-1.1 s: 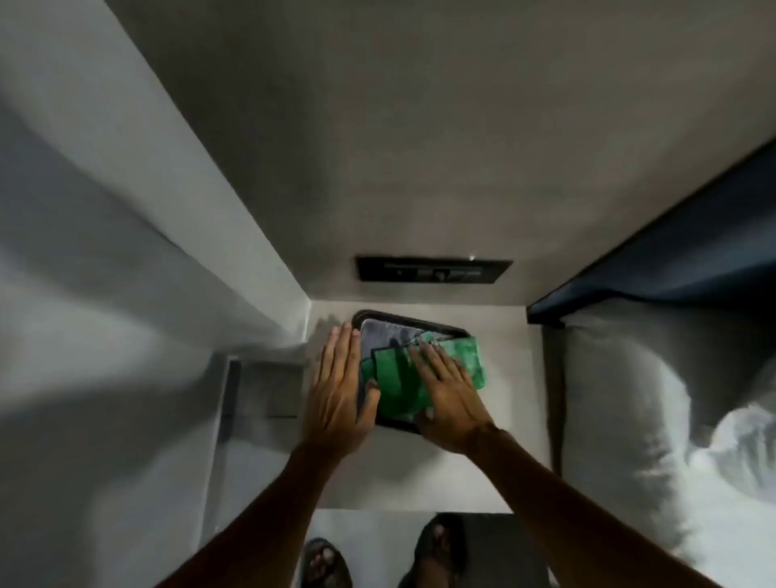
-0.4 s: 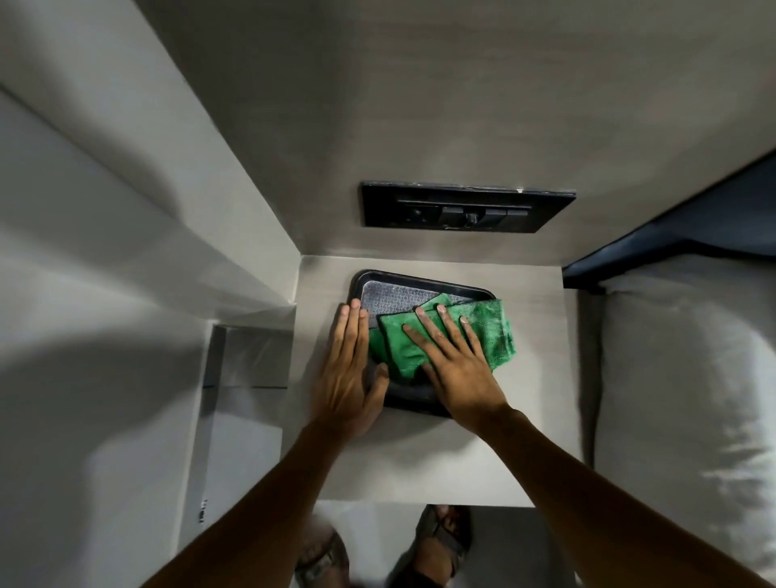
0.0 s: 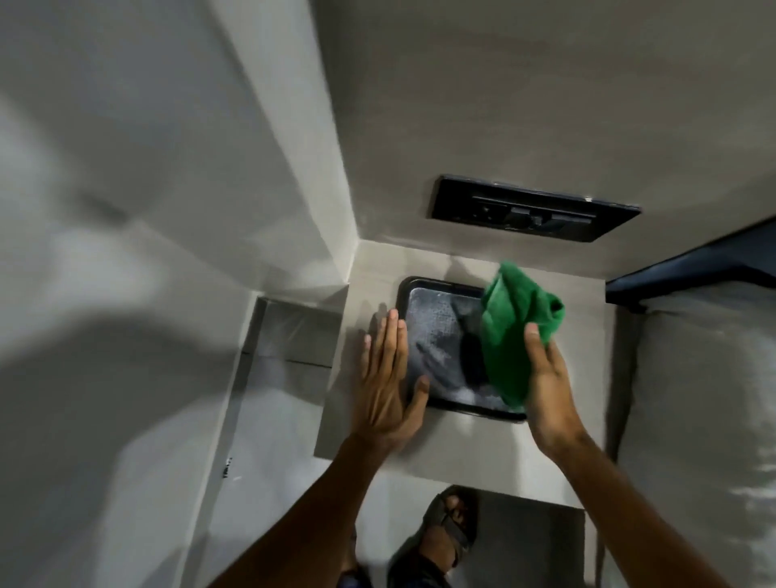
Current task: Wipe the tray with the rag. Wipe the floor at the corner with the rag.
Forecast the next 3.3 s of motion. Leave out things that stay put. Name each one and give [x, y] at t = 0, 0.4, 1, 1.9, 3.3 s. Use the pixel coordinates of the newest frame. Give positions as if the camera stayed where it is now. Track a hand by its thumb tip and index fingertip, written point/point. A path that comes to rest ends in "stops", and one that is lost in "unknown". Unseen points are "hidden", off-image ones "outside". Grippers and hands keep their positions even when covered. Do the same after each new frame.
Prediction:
green rag: [515, 327] [346, 429] [238, 446] [241, 486] [245, 460]
left hand: [424, 372]/[398, 323] [255, 497]/[229, 443] [228, 564]/[208, 542] [227, 578]/[210, 553] [226, 587]/[209, 566]
right hand: [526, 331]/[511, 318] [343, 448]/[341, 424] [252, 452]/[240, 433] [249, 520]/[226, 514] [252, 486]/[228, 480]

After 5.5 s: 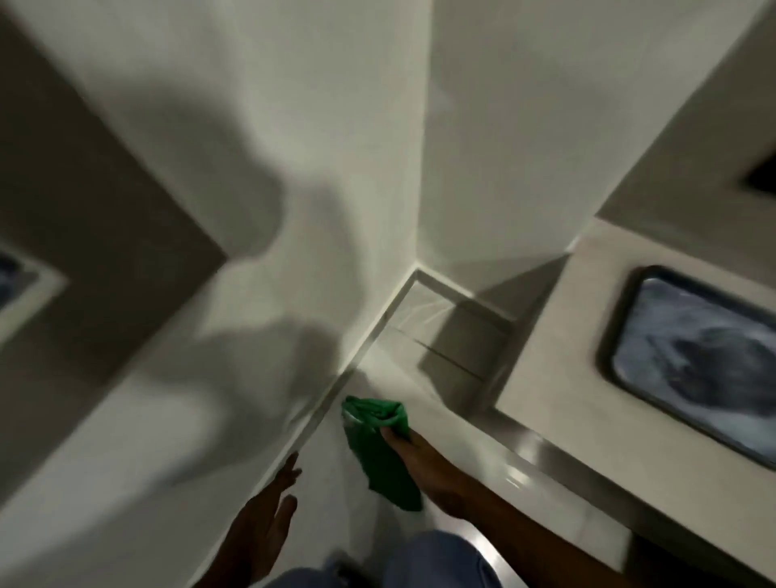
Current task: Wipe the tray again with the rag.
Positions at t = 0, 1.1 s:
green rag: [381, 446] outside
left hand: [289, 493]/[292, 449] [692, 340]/[671, 291]
right hand: [383, 430]/[373, 427] outside

